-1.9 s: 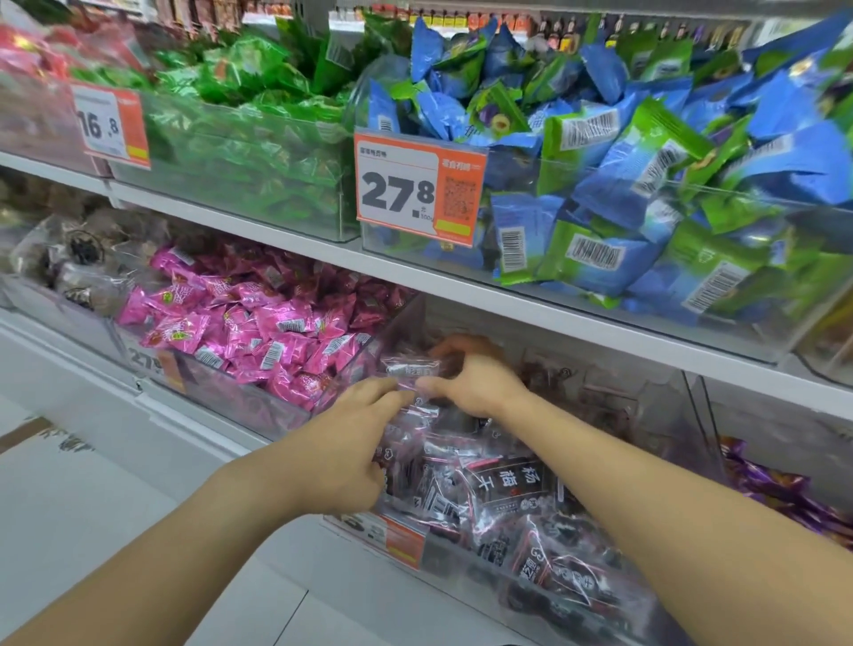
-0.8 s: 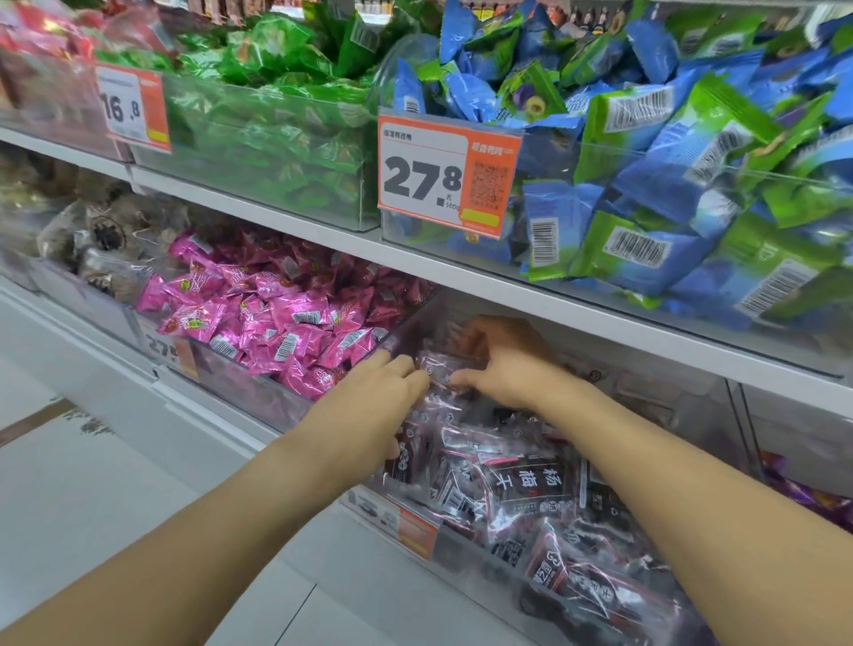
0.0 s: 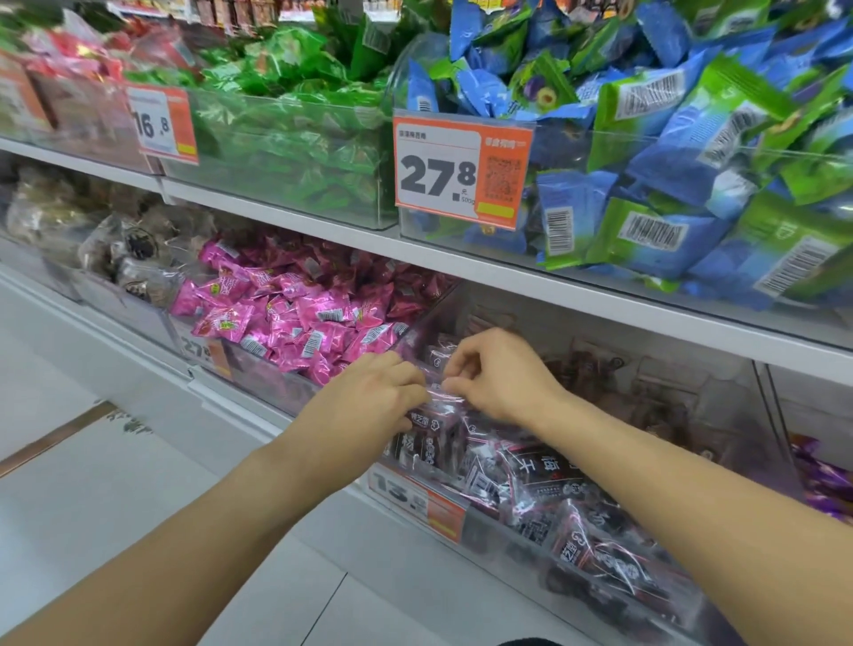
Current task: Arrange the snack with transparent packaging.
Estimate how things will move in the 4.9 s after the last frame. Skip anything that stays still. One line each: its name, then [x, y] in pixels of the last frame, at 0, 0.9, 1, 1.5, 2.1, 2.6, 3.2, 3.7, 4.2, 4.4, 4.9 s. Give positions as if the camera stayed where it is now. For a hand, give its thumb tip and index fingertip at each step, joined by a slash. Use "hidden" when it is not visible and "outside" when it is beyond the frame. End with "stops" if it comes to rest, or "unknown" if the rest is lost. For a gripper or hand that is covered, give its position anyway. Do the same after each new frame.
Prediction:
clear dried bayberry packet: [432, 429] [462, 451] [448, 446] [418, 448] hidden hidden hidden [427, 463] stops
clear dried bayberry packet: hidden hidden hidden [546, 377] [546, 377] [546, 377] [541, 369] [537, 344] [543, 346] [531, 365] [539, 366]
left hand: [402, 443]/[424, 411] [439, 433]/[442, 419] [435, 426]/[440, 421] [416, 439]/[423, 426] [468, 435]/[485, 383] [468, 436]/[482, 392] [475, 425]/[484, 388] [507, 398]/[506, 339] [506, 404]/[507, 345] [504, 403]/[507, 343] [504, 403]/[502, 332]
right hand: [439, 384]/[450, 382] [483, 442]/[472, 416] [477, 462]/[472, 428] [414, 453]/[427, 453] [496, 483]/[503, 417] [572, 379]/[571, 360] [564, 339]/[580, 332] [562, 321]/[529, 300] [560, 336]/[546, 314] [537, 357]/[532, 332] [538, 323]/[561, 334]

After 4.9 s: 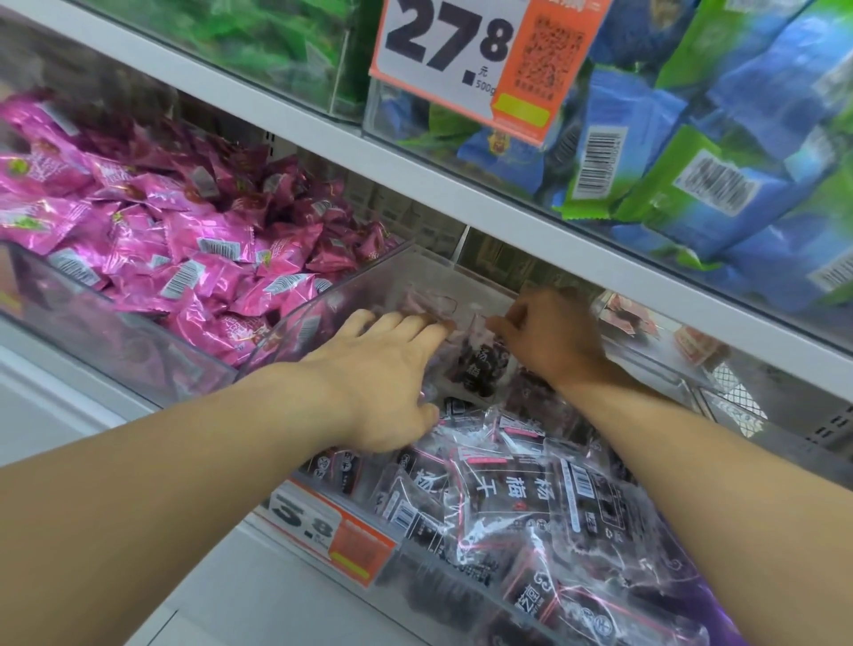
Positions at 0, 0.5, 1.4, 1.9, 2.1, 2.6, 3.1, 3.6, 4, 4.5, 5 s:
clear dried bayberry packet: [480, 362] [481, 362] [505, 344] [475, 365] [480, 359] [510, 344] stops
left hand: [447, 398]/[454, 313] [449, 398]/[458, 312] [448, 405]/[451, 329] [447, 408]/[451, 322] [449, 413]/[460, 349] [509, 478]/[481, 415] [486, 491]/[459, 408] [495, 493]/[472, 403] [493, 497]/[477, 396] [484, 502]/[488, 364] [501, 497]/[492, 389]
right hand: [486, 313]/[507, 330] [494, 327]/[546, 301] [516, 327]/[522, 310] [470, 345]/[490, 324] [483, 340]/[499, 309] [531, 521]/[493, 399] [513, 461]/[495, 420] [521, 464]/[506, 398] [515, 462]/[504, 415] [518, 481]/[495, 436] [534, 478]/[503, 409]

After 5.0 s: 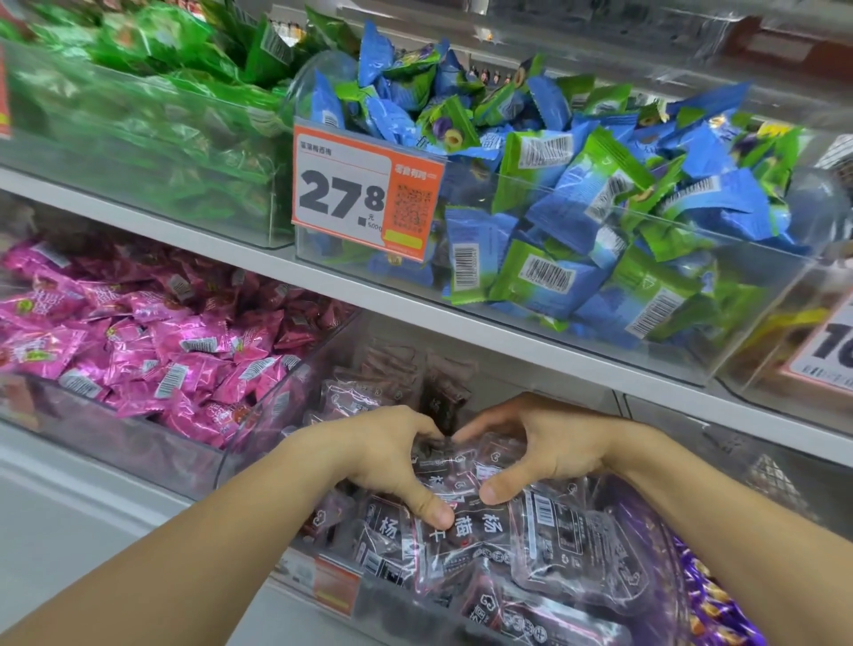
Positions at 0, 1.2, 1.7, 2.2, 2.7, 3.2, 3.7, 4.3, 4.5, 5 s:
clear dried bayberry packet: [446, 470] [414, 411] [474, 454] [451, 455] [410, 476] [437, 538] [478, 477] [444, 405] [442, 412] [427, 405]
clear dried bayberry packet: hidden [485, 409] [555, 479] [594, 475] [578, 559] [491, 532] [504, 510] [451, 415] [441, 426] [428, 419]
left hand: [451, 521]/[446, 425] [417, 383]/[425, 370] [477, 485]/[466, 417] [484, 488]/[392, 452] [400, 477]/[394, 463] [481, 563]/[477, 529] [476, 530]/[471, 456] [370, 480]/[371, 414] [357, 489]/[356, 441] [356, 482]/[359, 428]
right hand: [476, 501]/[453, 443] [518, 361]/[511, 369] [568, 464]/[572, 438] [651, 467]/[629, 454] [628, 483]/[602, 476] [526, 453]/[528, 458] [492, 541]/[489, 466] [439, 439]/[466, 375] [429, 435]/[459, 376] [415, 426]/[443, 366]

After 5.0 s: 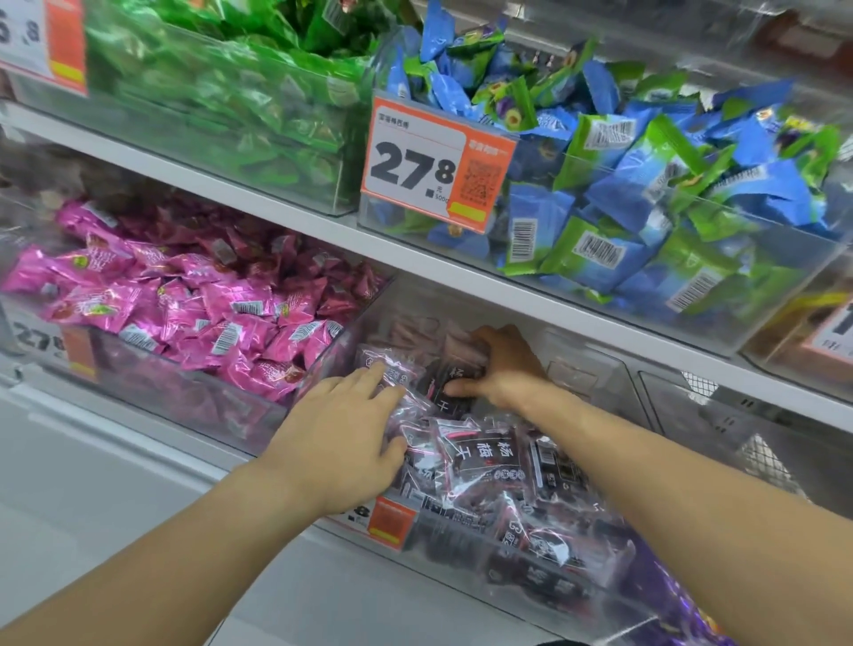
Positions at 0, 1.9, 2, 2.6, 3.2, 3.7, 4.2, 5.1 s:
clear dried bayberry packet: [482, 454] [469, 478] [469, 479] [470, 467] [474, 468] stops
clear dried bayberry packet: [454, 374] hidden [455, 393] hidden hidden hidden hidden [462, 377]
clear dried bayberry packet: [454, 388] hidden [457, 405] [462, 404] [469, 402] [447, 397] [445, 398] [451, 410]
left hand: [403, 437]/[399, 391] [505, 469]/[454, 425] [503, 468]/[450, 431] [490, 464]/[446, 399] [471, 459]/[439, 412] [478, 466]/[443, 419] [482, 463]/[451, 414] [483, 473]/[452, 421]

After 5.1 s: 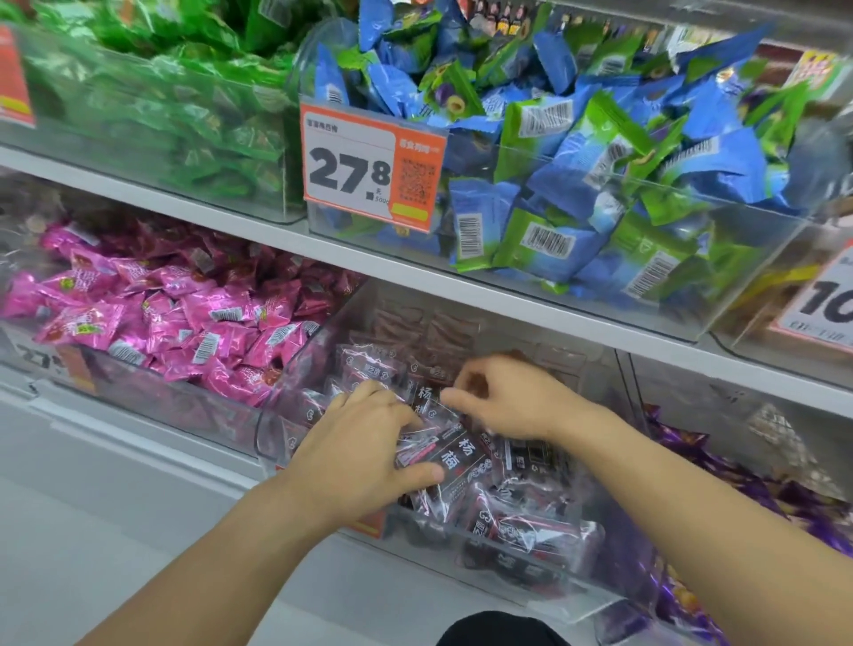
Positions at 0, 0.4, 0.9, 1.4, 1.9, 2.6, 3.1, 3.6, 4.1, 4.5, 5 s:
clear dried bayberry packet: [456, 459] [459, 461] [456, 459] [458, 459] [455, 458] [450, 459] [450, 463] [484, 397] [431, 419] [423, 419] [424, 405]
left hand: [453, 465]/[429, 413] [449, 475]/[428, 433] [445, 469]/[427, 430] [444, 467]/[429, 428] [439, 458]/[431, 414] [422, 456]/[413, 412] [427, 458]/[418, 426] [410, 473]/[394, 463] [407, 469]/[428, 445] [405, 453]/[435, 439] [403, 457]/[408, 411]
right hand: [439, 392]/[461, 398] [448, 414]/[448, 424] [423, 398]/[434, 391] [427, 393]/[442, 385] [415, 398]/[429, 384] [418, 392]/[433, 376] [432, 432]/[436, 402] [481, 430]/[484, 370] [430, 427]/[447, 409] [404, 418]/[434, 388] [410, 474]/[418, 445]

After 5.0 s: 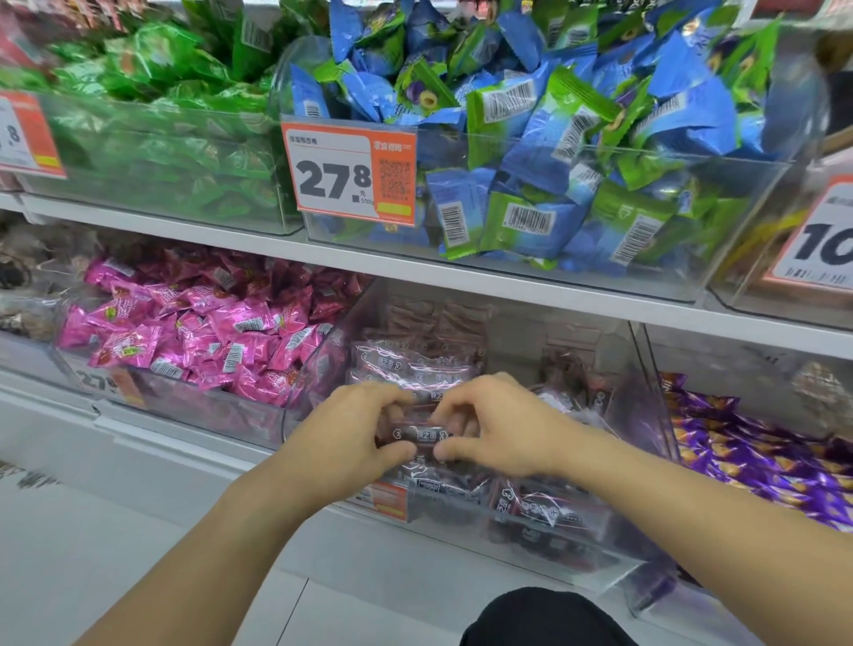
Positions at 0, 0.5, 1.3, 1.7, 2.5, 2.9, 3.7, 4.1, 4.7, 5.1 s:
clear dried bayberry packet: [420, 434] [429, 443] [423, 454] [423, 454] [423, 454] hidden hidden hidden hidden hidden
clear dried bayberry packet: [445, 482] [445, 482] [439, 382] [466, 422] [487, 399] [418, 448] [448, 463] [423, 467] hidden hidden
clear dried bayberry packet: [548, 509] [548, 509] [548, 509] [548, 509] [548, 509] [543, 507] [535, 503] [494, 448] [438, 435] [397, 457]
left hand: [419, 442]/[422, 399] [419, 444]/[420, 440] [419, 397]/[424, 388] [478, 495]/[486, 405] [399, 432]/[397, 375] [373, 433]/[379, 416] [477, 459]/[467, 450] [487, 377]/[461, 362] [419, 453]/[405, 389] [391, 456]/[385, 419]
right hand: [427, 457]/[434, 430] [426, 425]/[459, 424] [474, 400]/[483, 351] [486, 400]/[503, 360] [476, 408]/[472, 384] [417, 435]/[425, 413] [559, 513]/[547, 486] [509, 477]/[518, 445] [442, 423]/[474, 420] [417, 453]/[420, 458]

